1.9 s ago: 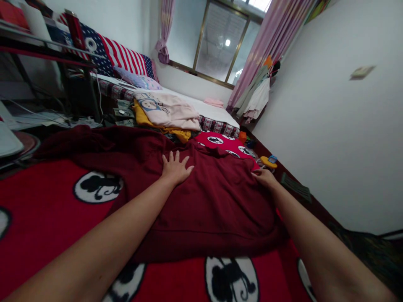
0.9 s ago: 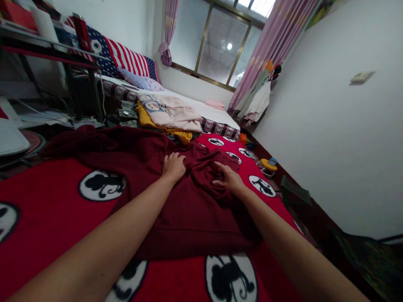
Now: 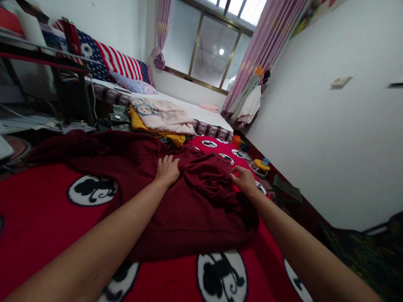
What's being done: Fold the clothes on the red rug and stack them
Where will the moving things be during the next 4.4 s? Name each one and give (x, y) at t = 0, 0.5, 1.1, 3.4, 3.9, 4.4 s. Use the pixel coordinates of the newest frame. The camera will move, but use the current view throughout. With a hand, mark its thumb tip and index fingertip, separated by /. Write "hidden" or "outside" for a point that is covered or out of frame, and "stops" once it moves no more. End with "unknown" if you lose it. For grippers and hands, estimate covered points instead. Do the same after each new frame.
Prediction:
maroon sweatshirt: (183, 195) (183, 195) (186, 195) hidden (192, 197) (190, 198)
left hand: (176, 166)/(179, 160) (177, 165)/(179, 160) (176, 166)/(179, 160) (179, 166)/(179, 159) (182, 155)/(183, 146) (186, 153)/(182, 146)
right hand: (231, 174)/(230, 174) (228, 175)/(231, 171) (288, 167)/(289, 165) unknown

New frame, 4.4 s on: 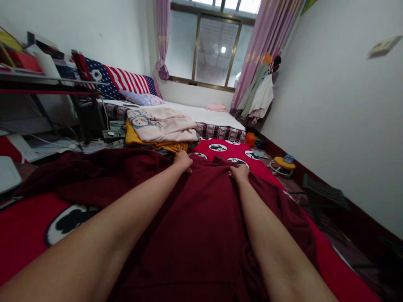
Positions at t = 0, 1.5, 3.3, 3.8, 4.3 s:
maroon sweatshirt: (198, 216) (187, 213) (198, 190) (197, 199) (198, 234)
left hand: (190, 163)/(185, 155) (172, 218)/(178, 194) (114, 183)/(119, 180) unknown

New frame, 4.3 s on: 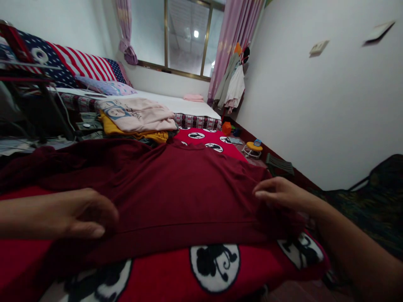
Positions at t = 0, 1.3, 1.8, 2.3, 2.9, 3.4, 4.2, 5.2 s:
maroon sweatshirt: (183, 193) (178, 191) (174, 191) (180, 193) (206, 189) (208, 188) (208, 192) (216, 187)
left hand: (123, 220)/(127, 219) (159, 161)/(160, 153) (74, 166)/(49, 150) (92, 63)/(93, 68) (154, 224)/(154, 202) (152, 203)/(157, 208) (194, 256)/(195, 250) (201, 194)/(199, 197)
right hand: (254, 195)/(253, 197) (191, 169)/(193, 161) (194, 167)/(194, 162) (179, 169)/(173, 167) (189, 171)/(184, 166) (197, 161)/(192, 159) (208, 160)/(203, 158) (214, 152)/(215, 148)

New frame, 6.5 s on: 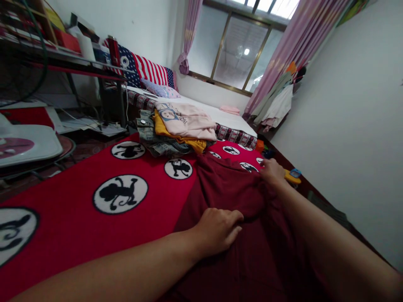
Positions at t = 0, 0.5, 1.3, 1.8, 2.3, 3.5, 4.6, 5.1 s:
maroon sweatshirt: (252, 218) (245, 212) (250, 207) (247, 198) (247, 230) (260, 230) (245, 230) (250, 230)
left hand: (239, 230)/(242, 223) (238, 226)/(242, 224) (236, 231)/(233, 229) (230, 230)/(228, 229) (235, 219)/(239, 219) (203, 227)/(197, 227) (228, 214)/(229, 197) (230, 213)/(229, 193)
right hand: (259, 168)/(258, 166) (223, 165)/(223, 165) (206, 155)/(207, 156) (200, 153)/(203, 150) (215, 176)/(215, 170) (241, 279)/(220, 273) (296, 180)/(286, 183) (344, 184)/(326, 176)

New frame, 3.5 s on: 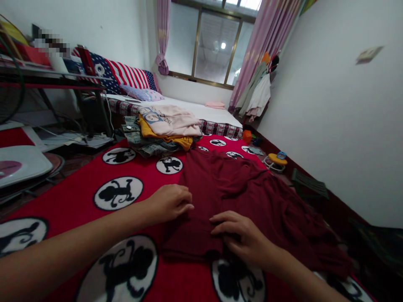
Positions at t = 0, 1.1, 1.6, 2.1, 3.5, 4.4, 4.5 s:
maroon sweatshirt: (239, 200) (237, 209) (239, 207) (227, 205) (229, 207) (232, 209) (232, 209)
left hand: (195, 207)/(190, 209) (217, 196)/(217, 182) (218, 194)/(217, 179) (175, 157)/(166, 150) (159, 154)/(159, 148) (204, 184)/(208, 176) (186, 178)/(195, 168)
right hand: (228, 239)/(211, 236) (271, 158)/(265, 162) (303, 154)/(292, 151) (222, 156)/(217, 161) (221, 165)/(221, 162) (230, 162)/(227, 164) (216, 169)/(215, 176)

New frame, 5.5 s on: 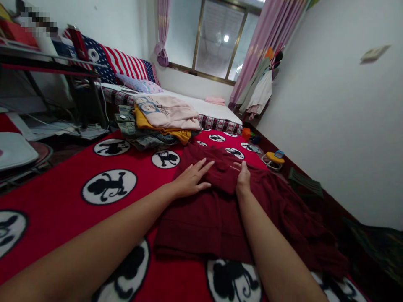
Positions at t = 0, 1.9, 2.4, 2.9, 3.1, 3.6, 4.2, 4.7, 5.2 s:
left hand: (212, 184)/(215, 162) (204, 164)/(207, 159) (213, 185)/(212, 170) (236, 183)/(235, 174) (190, 147)/(189, 143) (171, 152)/(168, 149) (170, 134)/(172, 135) (214, 175)/(213, 166) (213, 174)/(213, 165)
right hand: (245, 158)/(233, 162) (247, 151)/(249, 147) (312, 162)/(314, 157) (273, 143)/(277, 140) (220, 142)/(220, 134) (212, 168)/(211, 165) (220, 149)/(210, 148) (235, 155)/(231, 155) (219, 168)/(220, 164)

